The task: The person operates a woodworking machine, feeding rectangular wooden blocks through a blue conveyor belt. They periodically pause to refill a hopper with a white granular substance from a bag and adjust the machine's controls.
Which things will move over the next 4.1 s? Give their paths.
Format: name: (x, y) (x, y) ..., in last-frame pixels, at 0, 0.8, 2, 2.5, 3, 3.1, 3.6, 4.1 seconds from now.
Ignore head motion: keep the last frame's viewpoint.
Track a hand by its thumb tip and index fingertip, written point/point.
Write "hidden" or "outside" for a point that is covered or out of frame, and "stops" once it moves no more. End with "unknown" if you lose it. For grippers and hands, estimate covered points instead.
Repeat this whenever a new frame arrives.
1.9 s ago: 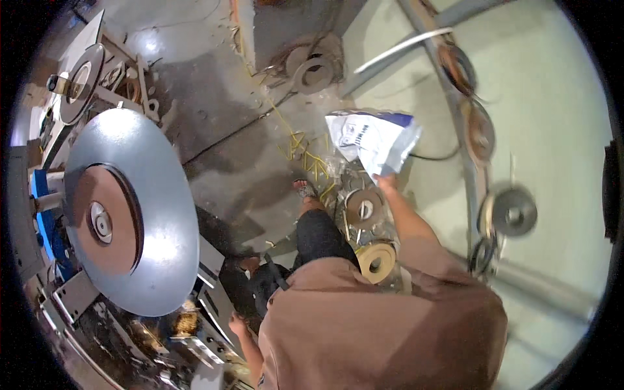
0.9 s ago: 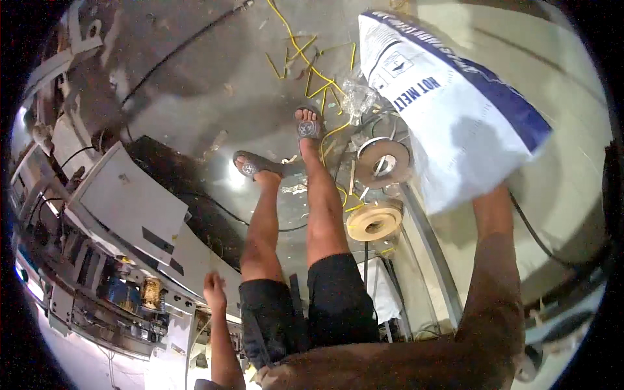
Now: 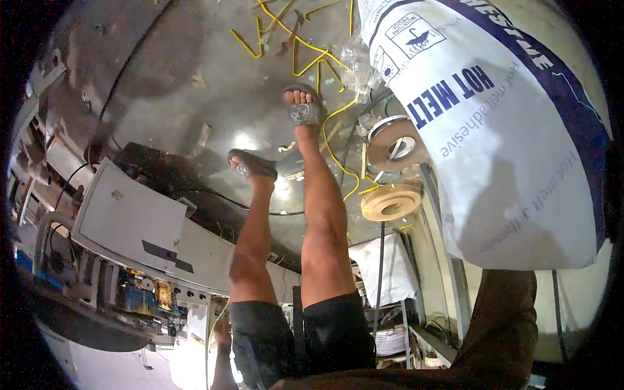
white plastic bowl: hidden hidden hidden (526, 169) (458, 318) outside outside (174, 372)
left hand: (224, 319)/(227, 320) (218, 313)/(219, 308) (219, 312)/(224, 310) (200, 299)/(205, 292) (211, 299)/(206, 284) (229, 330)/(204, 308) outside (185, 377)/(175, 366)
right hand: (292, 107)/(289, 92) (296, 110)/(295, 93) (359, 100)/(360, 85) (523, 192)/(514, 144) (466, 349)/(481, 285) outside/(403, 374) outside/(181, 381) (183, 389)/(154, 360)

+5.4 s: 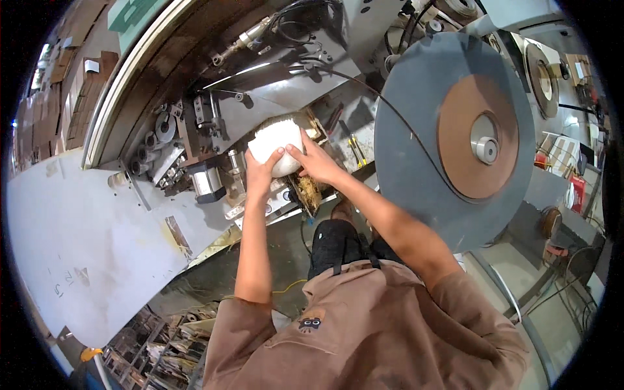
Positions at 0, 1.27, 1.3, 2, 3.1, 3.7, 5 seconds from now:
white plastic bowl: (277, 147) (286, 155) (286, 155) (331, 194) (331, 200) (282, 159) (304, 144)
left hand: (282, 149)/(263, 143) (299, 168)/(264, 151) (301, 170)/(264, 153) (298, 135)/(292, 125) (292, 123)/(287, 128) (276, 163)/(263, 154) (319, 160)/(275, 150)
right hand: (286, 146)/(302, 127) (294, 136)/(304, 133) (295, 138)/(304, 133) (347, 194)/(348, 166) (348, 200)/(347, 172) (289, 151)/(297, 140) (319, 117)/(311, 126)

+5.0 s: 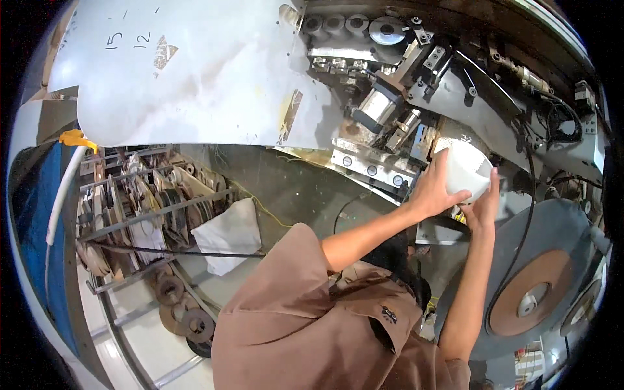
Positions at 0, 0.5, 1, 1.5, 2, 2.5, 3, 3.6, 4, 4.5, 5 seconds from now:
white plastic bowl: (465, 171) (461, 207) (450, 234) (438, 241) (434, 238) (442, 217) (444, 146) (451, 137) (449, 134) (442, 155) (458, 202)
left hand: (466, 194)/(443, 148) (449, 163)/(454, 152) (459, 146)/(451, 139) (459, 137)/(443, 136) (457, 152)/(454, 139) (449, 141)/(451, 131) (445, 140)/(434, 117) (440, 102)/(437, 117) (427, 100)/(437, 119) (419, 130)/(423, 131) (441, 171)/(445, 157)
right hand: (495, 169)/(475, 162) (482, 219)/(483, 199) (464, 250)/(472, 227) (456, 255)/(460, 230) (452, 252)/(454, 228) (465, 231)/(461, 211) (471, 160)/(457, 154) (458, 157)/(467, 160) (455, 156)/(474, 151) (454, 175)/(467, 174) (469, 213)/(474, 203)

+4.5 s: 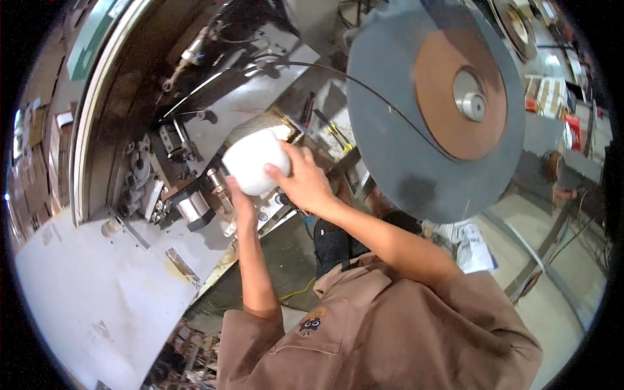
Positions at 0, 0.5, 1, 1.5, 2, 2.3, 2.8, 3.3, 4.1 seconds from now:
white plastic bowl: (256, 162) (309, 163) (326, 182) (273, 171) (243, 144) (250, 156) (336, 205) (368, 229) (443, 227)
left hand: (227, 175)/(238, 162) (272, 168)/(266, 155) (265, 124)/(260, 138) (259, 179)/(234, 160) (234, 104)/(225, 113) (233, 138)/(221, 129) (278, 198)/(290, 204) (287, 182)/(297, 188) (276, 173)/(258, 177)
right hand: (267, 169)/(284, 143) (322, 159)/(324, 140) (339, 181)/(339, 156) (287, 141)/(283, 151) (272, 124)/(239, 155) (281, 130)/(248, 162) (351, 180)/(332, 181) (393, 215)/(367, 199) (473, 227)/(448, 207)

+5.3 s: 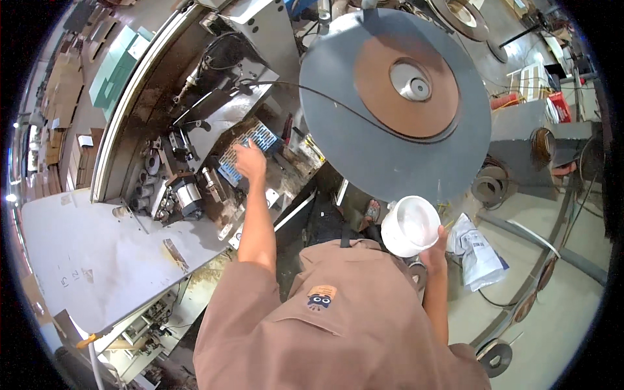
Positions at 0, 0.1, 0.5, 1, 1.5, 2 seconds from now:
white plastic bowl: (410, 226) (408, 228) (416, 225) (458, 253) (486, 284) hidden
blue slotted glue pot lid with black knob: (247, 152) (249, 151) (252, 151) (301, 161) stops
left hand: (251, 140)/(238, 149) (253, 141)/(242, 150) (251, 140)/(235, 148) (308, 177)/(297, 172) (367, 170)/(354, 163) (367, 222)/(357, 217)
right hand: (441, 227)/(422, 212) (440, 227)/(421, 214) (447, 227)/(425, 212) (469, 268)/(464, 255) (492, 296)/(482, 293) (428, 245)/(426, 244)

